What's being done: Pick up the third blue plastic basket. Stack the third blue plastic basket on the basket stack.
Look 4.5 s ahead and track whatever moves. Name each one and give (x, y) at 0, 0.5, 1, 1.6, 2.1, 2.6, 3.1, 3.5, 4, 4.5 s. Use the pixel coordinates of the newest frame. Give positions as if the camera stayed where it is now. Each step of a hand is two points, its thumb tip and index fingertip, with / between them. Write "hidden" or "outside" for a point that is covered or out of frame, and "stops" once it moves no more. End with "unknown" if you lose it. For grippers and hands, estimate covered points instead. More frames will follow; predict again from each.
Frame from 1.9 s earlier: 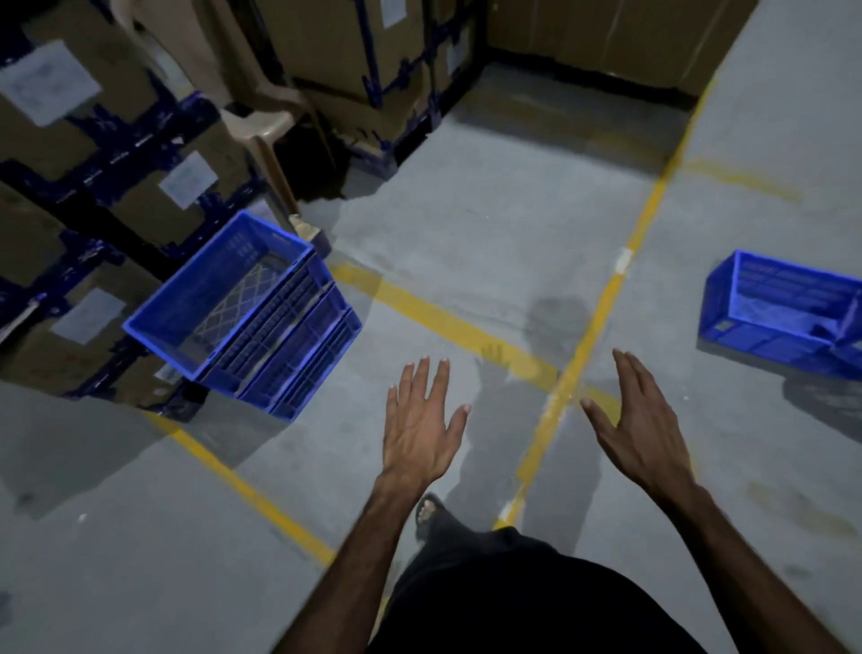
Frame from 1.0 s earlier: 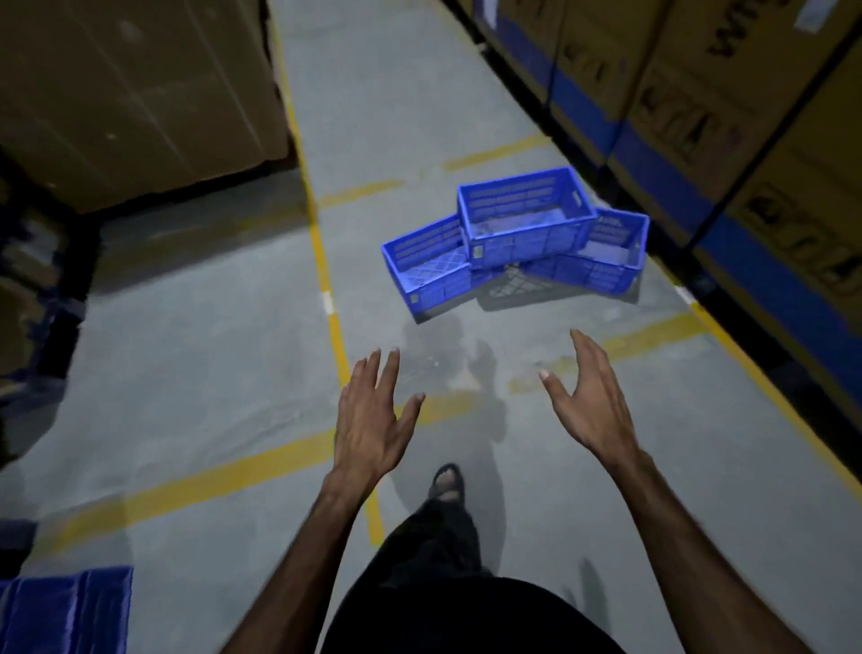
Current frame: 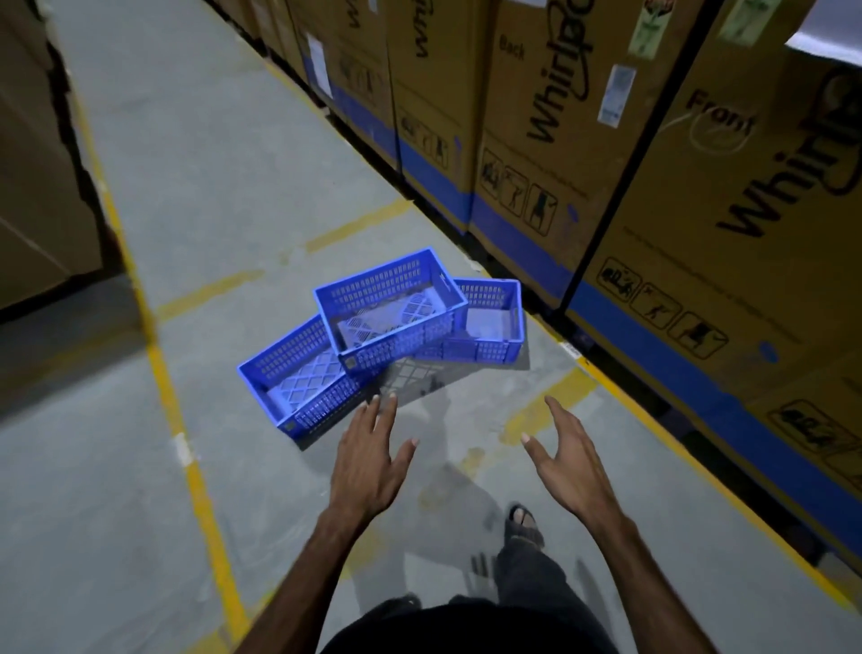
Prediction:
blue plastic basket: (391, 310) (391, 310) (391, 310) (391, 310) (392, 318) (393, 304) (370, 251) (323, 234) (269, 314) (229, 555)
left hand: (413, 435)/(389, 397) (414, 332)/(374, 317) (382, 283)/(351, 276) (350, 276)/(331, 283) (346, 318)/(334, 318) (337, 290)/(329, 290) (277, 213)/(265, 227) (227, 203)/(216, 218) (226, 330)/(184, 369) outside
right hand: (526, 434)/(550, 393) (511, 310)/(513, 281) (474, 259)/(476, 243) (433, 243)/(444, 239) (440, 278)/(448, 274) (436, 251)/(439, 247) (424, 164)/(429, 159) (384, 130)/(382, 119) (310, 170)/(294, 158) (206, 354)/(168, 342)

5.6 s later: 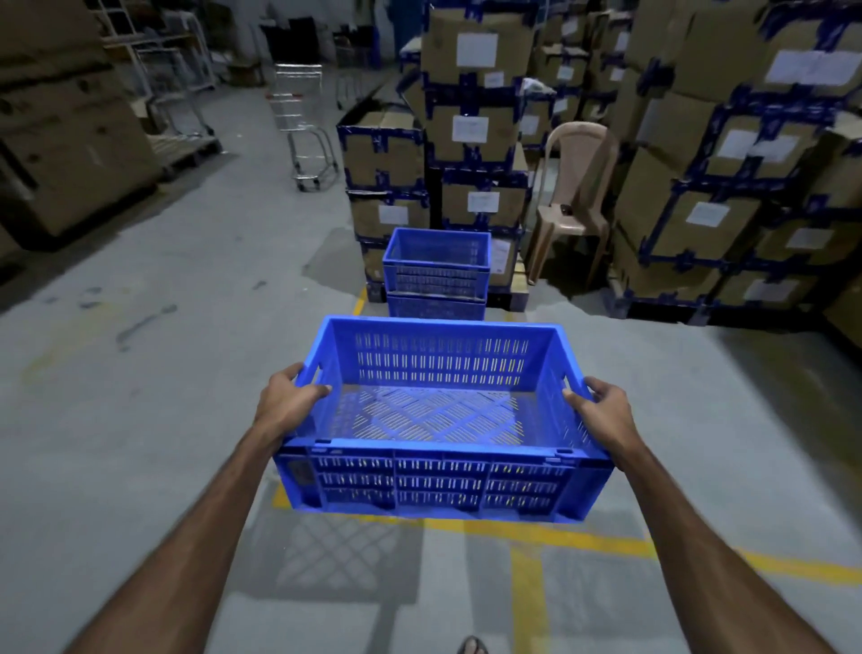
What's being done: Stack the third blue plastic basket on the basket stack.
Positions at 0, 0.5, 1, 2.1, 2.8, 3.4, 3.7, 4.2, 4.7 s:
blue plastic basket: (442, 415) (412, 333) (394, 266) (418, 211) (425, 190) (431, 205) (434, 209) (434, 213) (433, 224)
left hand: (329, 386)/(303, 365) (311, 321)/(290, 309) (319, 249)/(302, 243) (363, 198)/(349, 197) (379, 178)/(371, 183) (387, 202)/(381, 202) (389, 209)/(383, 202) stops
right hand: (561, 392)/(569, 395) (506, 303)/(513, 299) (475, 253)/(477, 253) (477, 198)/(487, 208) (474, 183)/(483, 187) (474, 201)/(485, 210) (477, 213)/(487, 215) stops

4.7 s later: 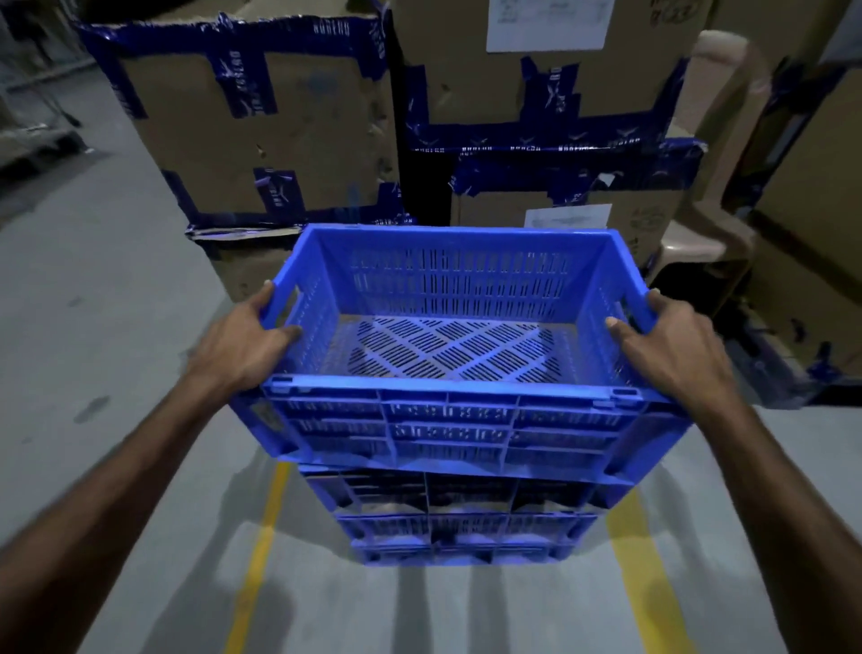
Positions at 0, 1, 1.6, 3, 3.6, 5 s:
blue plastic basket: (458, 348) (466, 354) (464, 347) (477, 341) (482, 340) (474, 341)
left hand: (297, 324)/(269, 278) (304, 436)/(259, 403) (318, 452)/(273, 424) (343, 466)/(296, 436) (349, 467)/(308, 432) (350, 468)/(331, 442)
right hand: (610, 322)/(640, 315) (607, 455)/(657, 415) (593, 469)/(649, 428) (611, 446)/(654, 413) (606, 458)/(647, 432) (614, 464)/(639, 451)

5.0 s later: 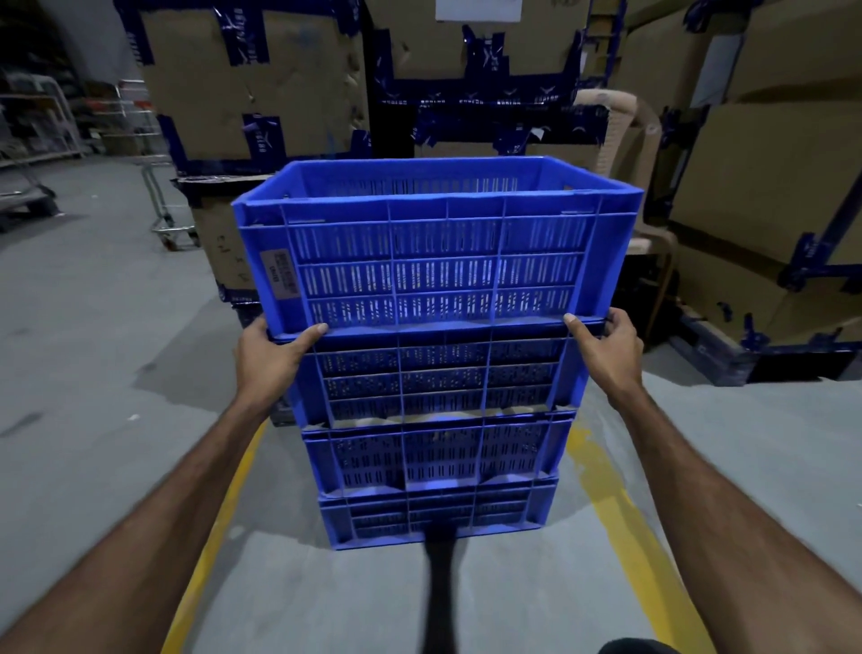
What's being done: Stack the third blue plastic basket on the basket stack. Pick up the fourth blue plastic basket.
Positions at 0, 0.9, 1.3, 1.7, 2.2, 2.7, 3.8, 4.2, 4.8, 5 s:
left hand: (323, 322)/(304, 312) (320, 325)/(301, 312) (187, 201)/(175, 193) (365, 153)/(331, 154) (357, 183)/(328, 165) (351, 180)/(320, 159) (355, 156)/(331, 142) (432, 174)/(429, 157) (435, 185)/(431, 158) (433, 188)/(429, 159)
right hand: (568, 315)/(590, 313) (569, 318)/(590, 314) (640, 185)/(649, 173) (515, 164)/(537, 146) (525, 171)/(552, 167) (525, 159)/(553, 163) (490, 151)/(514, 172) (399, 169)/(436, 201) (402, 174)/(436, 207) (400, 174)/(435, 213)

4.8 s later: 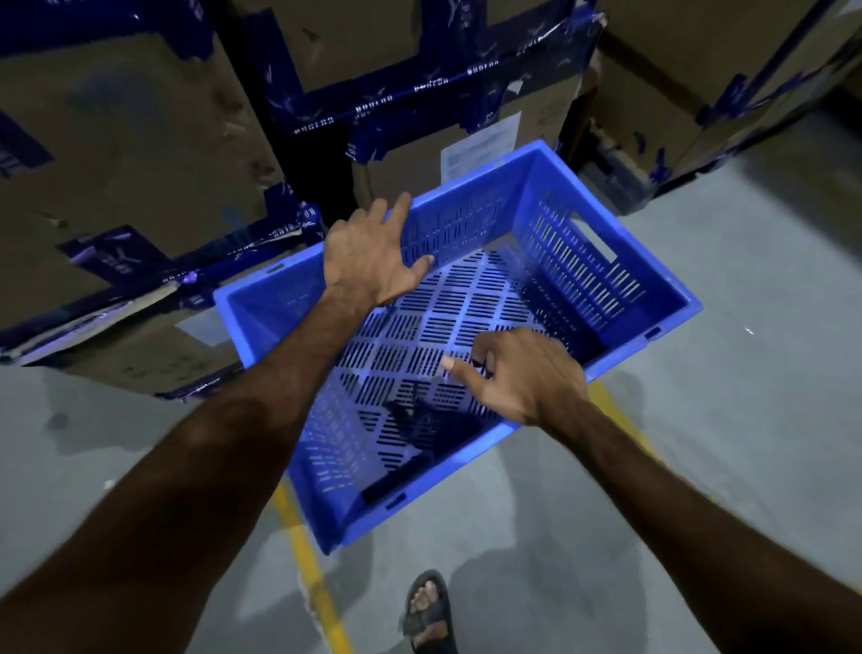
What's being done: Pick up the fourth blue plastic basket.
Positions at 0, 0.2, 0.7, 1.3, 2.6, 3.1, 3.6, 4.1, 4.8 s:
left hand: (429, 257)/(396, 195) (427, 260)/(395, 198) (424, 260)/(394, 199) (427, 264)/(397, 193) outside outside unknown
right hand: (448, 354)/(491, 368) (446, 358)/(485, 363) (447, 360)/(482, 363) (452, 359)/(488, 373) outside outside unknown

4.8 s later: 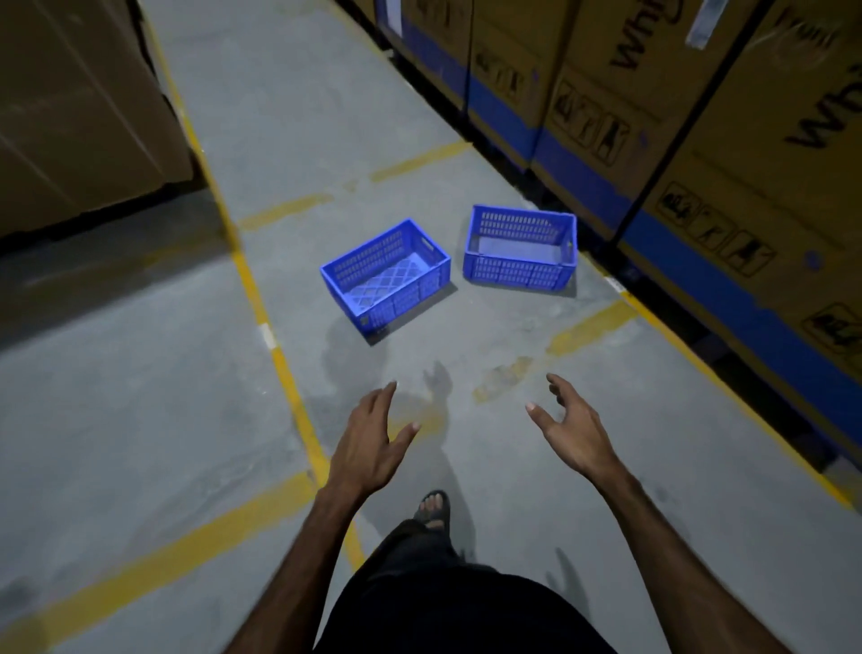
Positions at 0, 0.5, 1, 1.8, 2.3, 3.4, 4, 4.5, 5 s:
blue plastic basket: (387, 276) (387, 276) (387, 276) (387, 276) (387, 276) (385, 268) (349, 190) (317, 183) (293, 221)
left hand: (413, 421)/(391, 382) (419, 300)/(400, 276) (422, 221)/(390, 213) (362, 196)/(336, 198) (345, 230)/(326, 231) (346, 266)/(333, 266) (271, 171)/(261, 179) (240, 174)/(231, 179) (274, 242)/(264, 261)
right hand: (529, 405)/(549, 376) (517, 287)/(533, 270) (495, 192)/(500, 179) (429, 159)/(433, 153) (420, 191)/(425, 187) (411, 219)/(412, 213) (388, 102)/(389, 98) (349, 68)/(345, 69) (287, 86)/(264, 81)

